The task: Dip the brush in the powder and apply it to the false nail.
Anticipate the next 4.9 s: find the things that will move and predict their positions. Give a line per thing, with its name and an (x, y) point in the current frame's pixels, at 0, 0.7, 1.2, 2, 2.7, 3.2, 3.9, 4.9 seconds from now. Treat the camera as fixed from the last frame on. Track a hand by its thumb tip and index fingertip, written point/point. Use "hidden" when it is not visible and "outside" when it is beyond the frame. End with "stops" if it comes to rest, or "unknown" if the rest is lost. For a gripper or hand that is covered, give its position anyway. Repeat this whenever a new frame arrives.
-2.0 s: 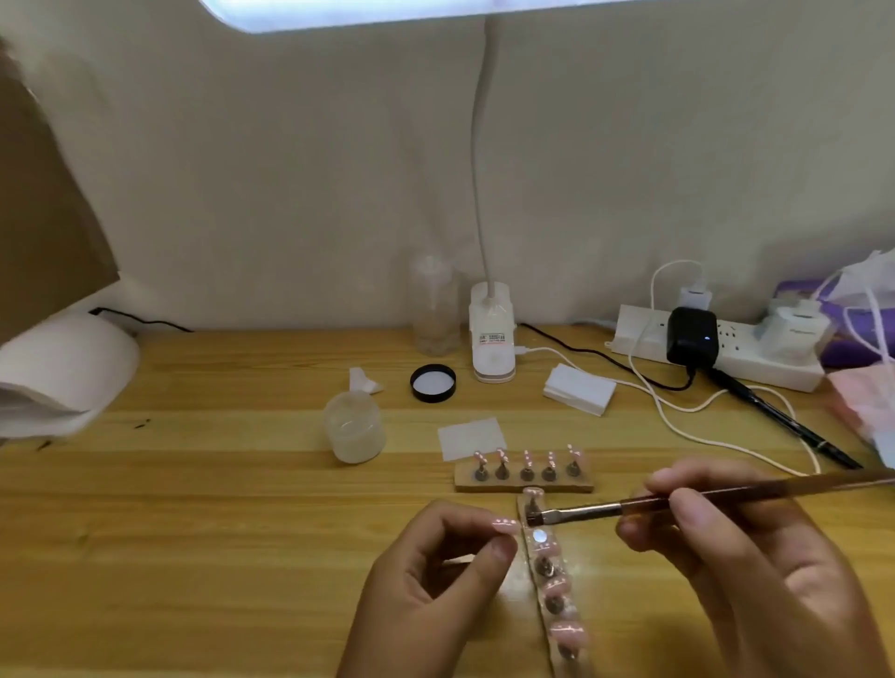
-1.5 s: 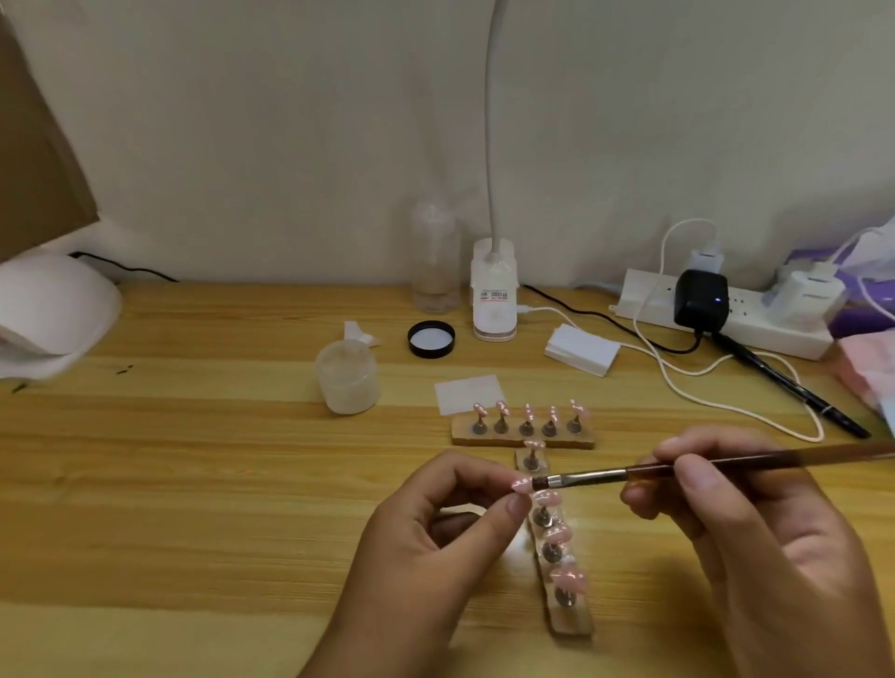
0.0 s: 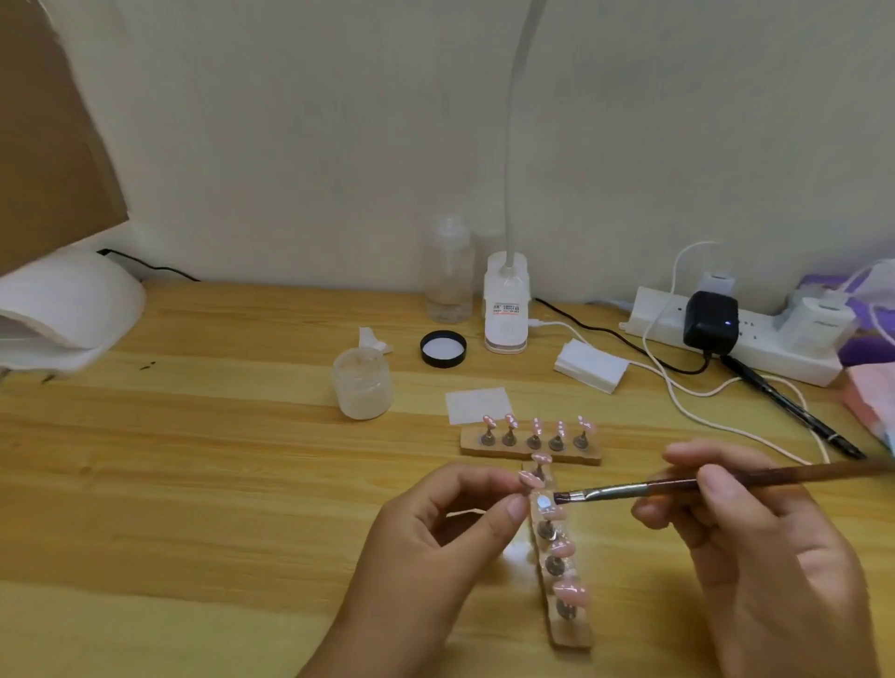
brown-handled nail brush: (727, 481) (736, 494) (738, 489) (729, 483) (738, 486) (735, 491) (741, 488) (736, 498)
pink false nail on metal stand: (531, 481) (535, 482) (533, 483) (531, 487) (519, 482) (532, 484) (530, 489) (537, 501)
left hand: (551, 506)/(537, 493) (538, 512)/(535, 495) (530, 510)/(536, 496) (536, 506)/(540, 492) (517, 496)/(536, 489) (532, 509)/(542, 489) (531, 510)/(535, 490) (535, 518)/(541, 501)
right hand: (700, 485)/(668, 471) (693, 478)/(665, 478) (740, 485)/(663, 459) (732, 479)/(657, 454) (700, 482)/(660, 487) (729, 498)/(651, 465) (692, 472)/(660, 471) (717, 500)/(652, 480)

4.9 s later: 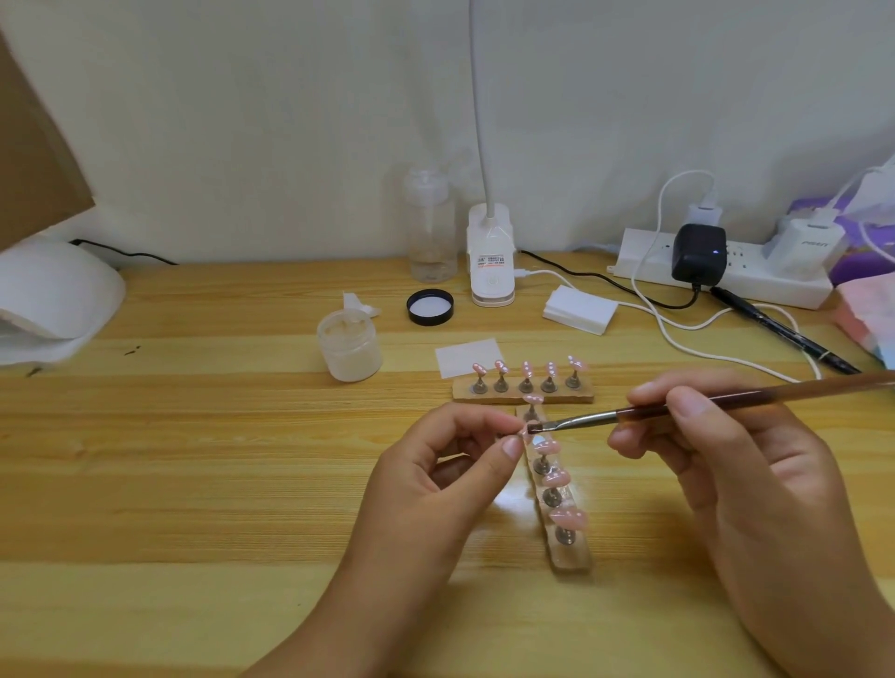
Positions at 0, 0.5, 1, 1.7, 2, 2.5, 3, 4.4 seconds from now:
brown-handled nail brush: (720, 401) (716, 403) (704, 408) (706, 402) (702, 407) (701, 409) (704, 408) (756, 387)
pink false nail on metal stand: (526, 431) (527, 429) (513, 419) (511, 416) (510, 415) (515, 420) (520, 423) (543, 435)
left hand: (524, 446)/(530, 431) (522, 443)/(528, 435) (520, 444)/(522, 437) (519, 443)/(518, 439) (520, 440)/(519, 438) (518, 442)/(522, 439) (520, 444)/(523, 441) (555, 454)/(546, 459)
right hand: (700, 402)/(638, 398) (676, 395)/(639, 401) (676, 407)/(619, 393) (683, 392)/(624, 384) (683, 399)/(616, 388) (689, 399)/(622, 389) (685, 400)/(619, 390) (708, 388)/(663, 355)

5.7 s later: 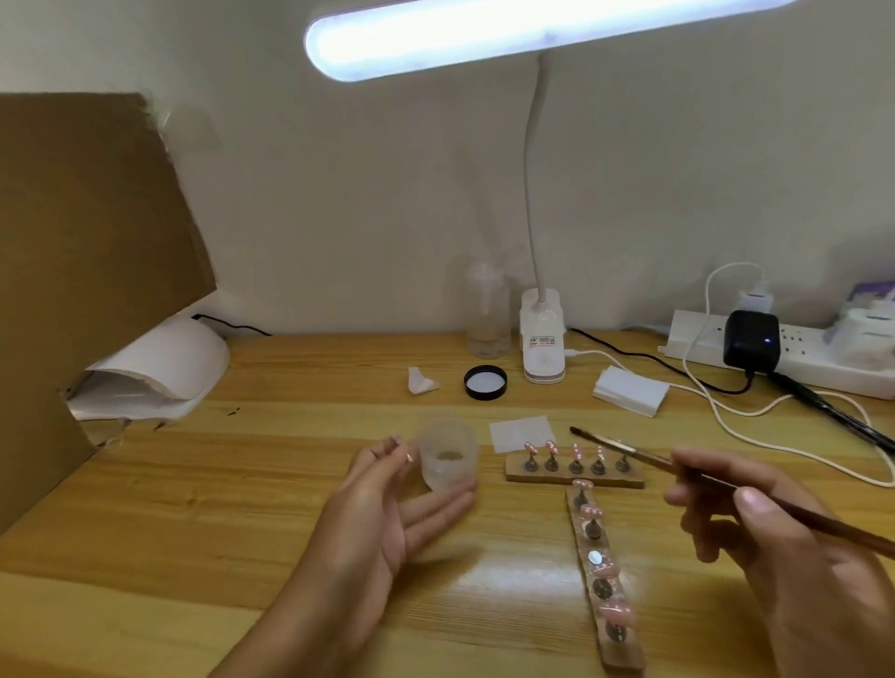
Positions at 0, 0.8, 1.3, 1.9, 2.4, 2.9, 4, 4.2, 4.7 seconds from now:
brown-handled nail brush: (730, 489) (652, 537) (679, 494) (654, 528) (712, 477) (722, 482) (729, 499) (729, 511) (740, 510)
small translucent jar: (447, 454) (535, 513) (497, 484) (492, 488) (488, 471) (479, 478) stops
pink false nail on metal stand: (408, 454) (493, 512) (445, 479) (448, 481) (469, 438) (527, 494) (532, 501) (536, 508) (551, 525)
left hand: (408, 445)/(418, 434) (495, 517)/(494, 513) (446, 488)/(456, 486) (450, 487)/(463, 487) (472, 454)/(479, 452) (528, 507)/(540, 495) (531, 525)/(543, 503) (548, 529)/(551, 513) (560, 561)/(574, 540)
right hand: (737, 503)/(677, 460) (636, 556)/(605, 527) (698, 503)/(659, 476) (624, 538)/(623, 527) (737, 472)/(692, 471) (729, 495)/(712, 474) (705, 501)/(688, 484) (703, 508)/(684, 495) (733, 519)/(700, 505)

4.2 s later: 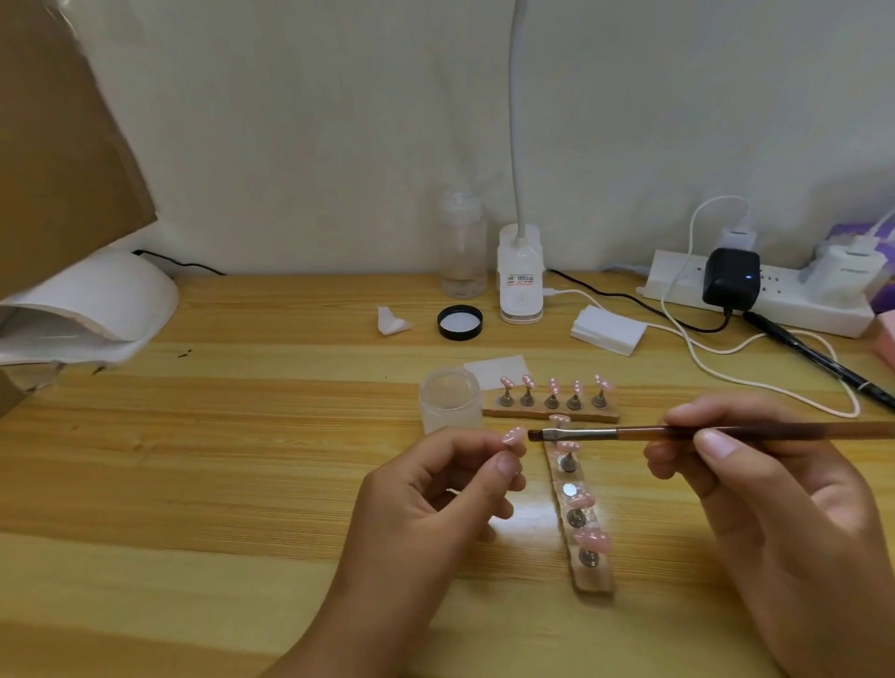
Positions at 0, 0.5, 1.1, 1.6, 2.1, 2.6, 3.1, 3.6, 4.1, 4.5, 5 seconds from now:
brown-handled nail brush: (716, 432) (725, 432) (713, 423) (702, 426) (698, 439) (706, 432) (732, 423) (716, 435) (706, 429) (701, 433) (713, 433)
pink false nail on metal stand: (513, 438) (529, 454) (535, 459) (539, 461) (538, 459) (539, 461) (542, 474) (553, 487) (559, 492) (555, 490) (552, 484)
left hand: (525, 458)/(529, 442) (538, 489)/(551, 469) (548, 486)/(551, 471) (531, 479)/(556, 470) (535, 478)/(553, 460) (538, 489)/(546, 475) (542, 490)/(546, 498) (554, 499)/(559, 496) (560, 513)/(561, 499) (551, 498)/(556, 500) (550, 497)/(554, 497)
right hand: (689, 430)/(669, 418) (715, 442)/(686, 428) (688, 422)/(678, 416) (711, 424)/(682, 423) (698, 432)/(681, 443) (712, 426)/(682, 427) (736, 424)/(707, 427) (724, 416)/(698, 430) (730, 414)/(690, 421) (719, 418)/(681, 424) (737, 414)/(693, 422)

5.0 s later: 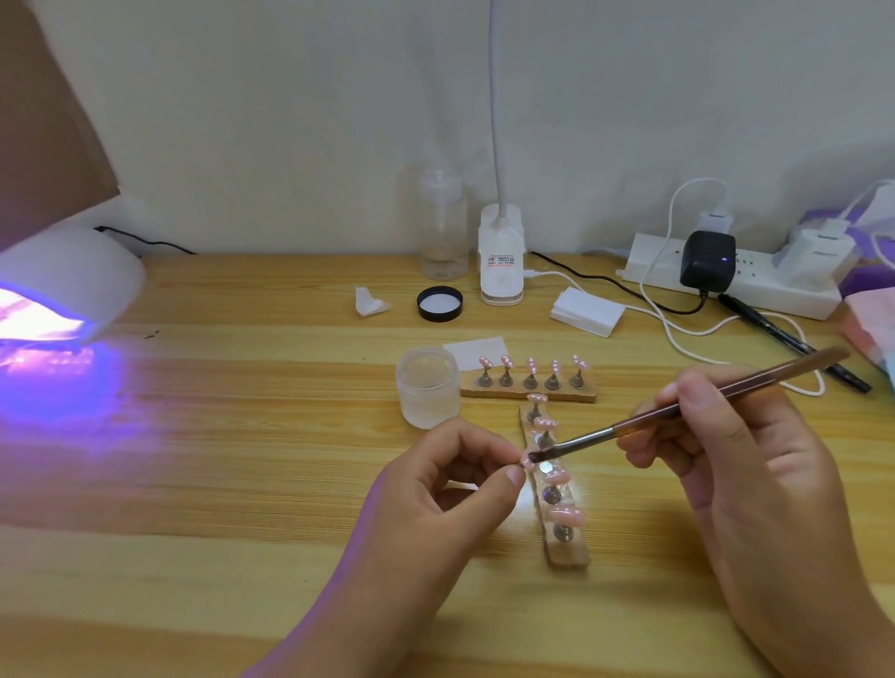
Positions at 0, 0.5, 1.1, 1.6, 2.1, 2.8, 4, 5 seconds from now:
brown-handled nail brush: (685, 407) (693, 398) (680, 411) (710, 393) (697, 408) (699, 400) (703, 417) (684, 402)
pink false nail on metal stand: (527, 460) (517, 446) (512, 444) (523, 451) (524, 461) (528, 459) (519, 451) (521, 447)
left hand: (524, 473)/(528, 474) (521, 471)/(520, 470) (515, 465)/(516, 462) (525, 465)/(524, 453) (521, 476)/(523, 461) stops
right hand: (708, 387)/(666, 397) (710, 384)/(655, 364) (673, 413)/(647, 410) (672, 422)/(648, 382) (680, 425)/(658, 411) (683, 404)/(660, 395) (675, 440)/(647, 419) (662, 402)/(643, 396)

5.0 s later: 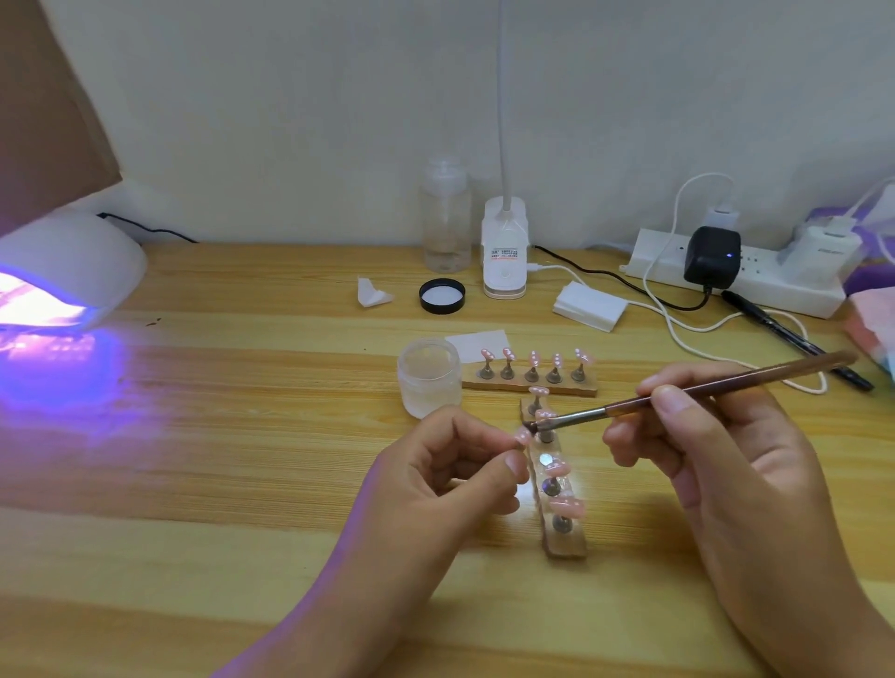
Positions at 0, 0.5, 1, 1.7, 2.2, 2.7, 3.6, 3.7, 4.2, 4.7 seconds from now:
brown-handled nail brush: (688, 394) (718, 379) (731, 378) (720, 379) (722, 380) (709, 399) (666, 420) (649, 426) (665, 392) (636, 431)
small translucent jar: (429, 376) (429, 376) (429, 376) (429, 376) (431, 372) (430, 378) (497, 391) (515, 394) (455, 379) (455, 386)
pink false nail on metal stand: (523, 438) (515, 410) (555, 450) stops
pink false nail on metal stand: (554, 478) (554, 478) (554, 478) (555, 464) (393, 362) (393, 374) (441, 397) (470, 413) (406, 387) (412, 390)
left hand: (529, 466)/(524, 459) (530, 422)/(522, 410) (530, 456)/(552, 445) (575, 480)/(561, 493) (415, 389)/(414, 367) (407, 394)/(426, 366) (462, 400)/(482, 419) (492, 411)/(509, 431) (419, 411)/(449, 410) (431, 414)/(454, 407)
right hand: (666, 393)/(647, 388) (702, 388)/(680, 374) (722, 377)/(680, 365) (709, 385)/(670, 366) (692, 394)/(669, 369) (673, 394)/(634, 374) (645, 433)/(615, 401) (629, 440)/(597, 410) (663, 408)/(630, 387) (618, 437)/(587, 441)

